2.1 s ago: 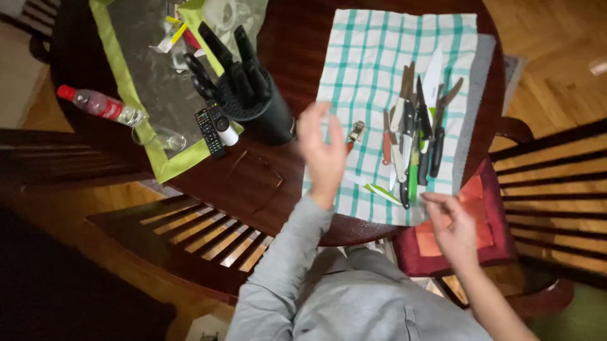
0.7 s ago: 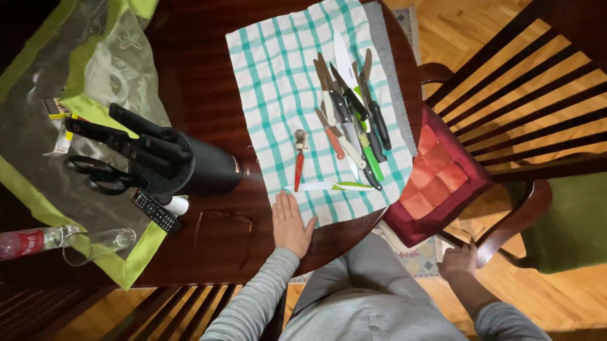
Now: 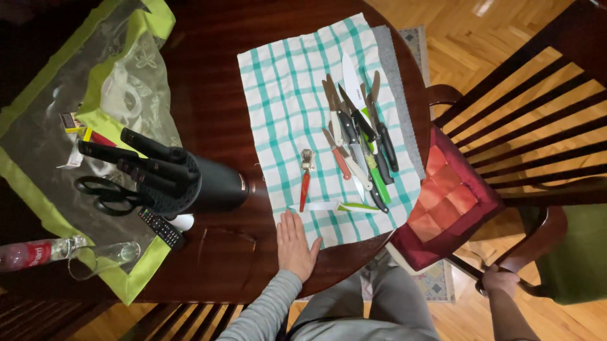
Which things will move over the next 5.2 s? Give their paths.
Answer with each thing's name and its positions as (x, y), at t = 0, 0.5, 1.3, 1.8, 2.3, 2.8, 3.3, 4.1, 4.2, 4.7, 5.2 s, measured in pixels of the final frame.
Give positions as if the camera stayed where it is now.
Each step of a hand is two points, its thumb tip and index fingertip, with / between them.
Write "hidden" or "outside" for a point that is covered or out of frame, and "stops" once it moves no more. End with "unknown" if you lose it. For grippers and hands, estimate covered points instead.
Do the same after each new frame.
red-handled metal knife sharpener: (305, 178) (305, 178) (304, 177) (311, 172) (361, 132) (379, 135) (351, 140) (288, 166) (288, 161) (291, 139) (302, 149)
small white-handled paring knife: (334, 118) (334, 118) (334, 118) (334, 118) (331, 113) (329, 108) (295, 112) (293, 111) (295, 110) (318, 106) (328, 145)
left hand: (320, 237)/(296, 214) (321, 236)/(296, 213) (307, 192)/(304, 198) (315, 190)/(316, 193) (362, 159)/(354, 157) (334, 127)/(325, 121) (316, 142)/(305, 137) (297, 166)/(295, 173) (298, 166)/(291, 167) (298, 149)/(294, 149) (302, 156)/(300, 150)
right hand: (495, 264)/(509, 279) (484, 261)/(504, 278) (472, 261)/(487, 272) (364, 181)/(361, 186) (374, 134)/(374, 134) (383, 139)/(375, 150) (356, 145)/(352, 150) (283, 128)/(305, 129) (286, 128)/(304, 127) (328, 119)/(330, 123) (335, 155)/(340, 157)

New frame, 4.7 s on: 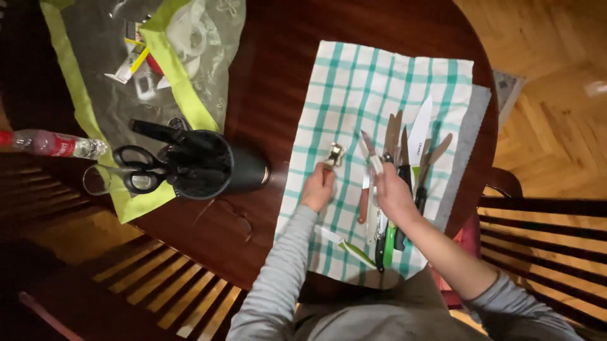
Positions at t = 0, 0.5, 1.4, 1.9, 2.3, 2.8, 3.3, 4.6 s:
red-handled metal knife sharpener: (331, 161) (337, 177) (339, 181) (339, 182) (339, 180) (348, 164) (344, 165) (342, 167)
small white-handled paring knife: (374, 157) (360, 195) (349, 186) (349, 189) (354, 216) (362, 187) (356, 172) (354, 173)
left hand: (332, 174)/(328, 170) (333, 185)/(334, 176) (334, 190)/(328, 186) (334, 190)/(329, 186) (335, 189)/(328, 186) (343, 173)/(338, 168) (335, 170)/(336, 164) (328, 173)/(333, 169)
right hand: (377, 176)/(377, 178) (364, 208)/(368, 209) (354, 209)/(353, 186) (355, 216)/(352, 187) (365, 241)/(361, 215) (363, 203)/(365, 181) (361, 190)/(356, 163) (357, 195)/(356, 167)

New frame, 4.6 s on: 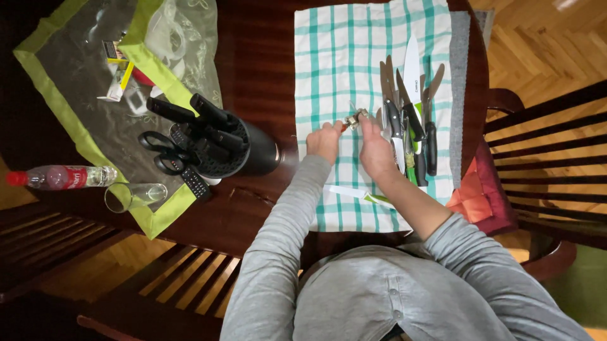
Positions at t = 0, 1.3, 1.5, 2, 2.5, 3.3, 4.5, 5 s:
small white-handled paring knife: (361, 121) (360, 122) (360, 122) (375, 149) (361, 120) (375, 146) (364, 126) (373, 143)
right hand: (370, 144)/(361, 118) (369, 146)/(359, 118) (371, 145)/(359, 118) (388, 181)/(376, 150) (369, 146)/(357, 115) (386, 175)/(374, 145) (373, 149)/(360, 120) (382, 174)/(372, 144)

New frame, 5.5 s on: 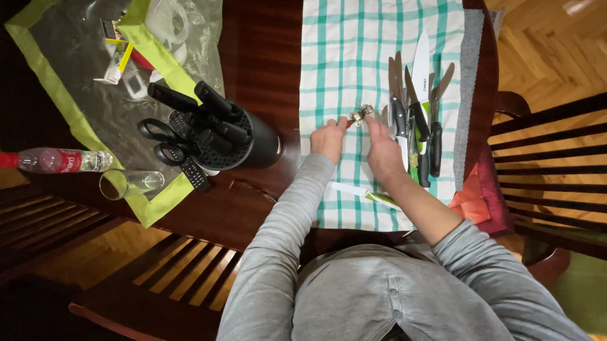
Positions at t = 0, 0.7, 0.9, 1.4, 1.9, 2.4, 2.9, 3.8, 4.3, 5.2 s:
small white-handled paring knife: (370, 120) (377, 135) (381, 142) (367, 118) (368, 121) (381, 144) (369, 119) (376, 134) (372, 125) (375, 132)
right hand: (378, 146)/(367, 118) (386, 163)/(374, 133) (390, 179)/(380, 141) (375, 143)/(364, 115) (376, 144)/(365, 116) (386, 177)/(382, 144) (375, 142)/(366, 113) (385, 162)/(374, 132) (378, 152)/(368, 122) (383, 159)/(373, 129)

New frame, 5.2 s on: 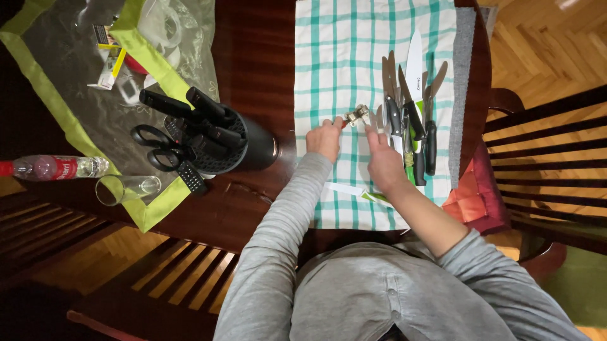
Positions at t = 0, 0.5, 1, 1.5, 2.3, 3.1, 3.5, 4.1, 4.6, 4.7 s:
small white-handled paring knife: (370, 131) (380, 88) (352, 45) (343, 34) stops
small knife with reddish-orange handle: (375, 142) (375, 142) (375, 142) (375, 142) (375, 138) (373, 143) (375, 131) (370, 124) (365, 119) (368, 124)
right hand: (379, 158)/(368, 128) (389, 105)/(385, 87) (368, 54)/(360, 41) (371, 47)/(358, 33) (376, 151)/(385, 149) (366, 147)/(378, 154) (375, 142)/(378, 141) (365, 141)/(365, 128) (373, 143)/(364, 116) (374, 147)/(365, 120)

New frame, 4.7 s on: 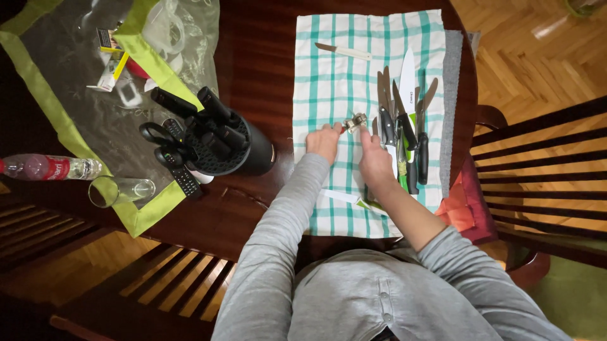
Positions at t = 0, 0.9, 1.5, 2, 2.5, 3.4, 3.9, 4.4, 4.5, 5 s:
right hand: (370, 155)/(362, 129) (368, 151)/(361, 126) (372, 161)/(364, 135) (374, 161)/(366, 133) (365, 150)/(356, 124) (372, 156)/(364, 125) (365, 150)/(358, 123) (375, 171)/(367, 139) (377, 169)/(368, 139) (370, 156)/(361, 128)

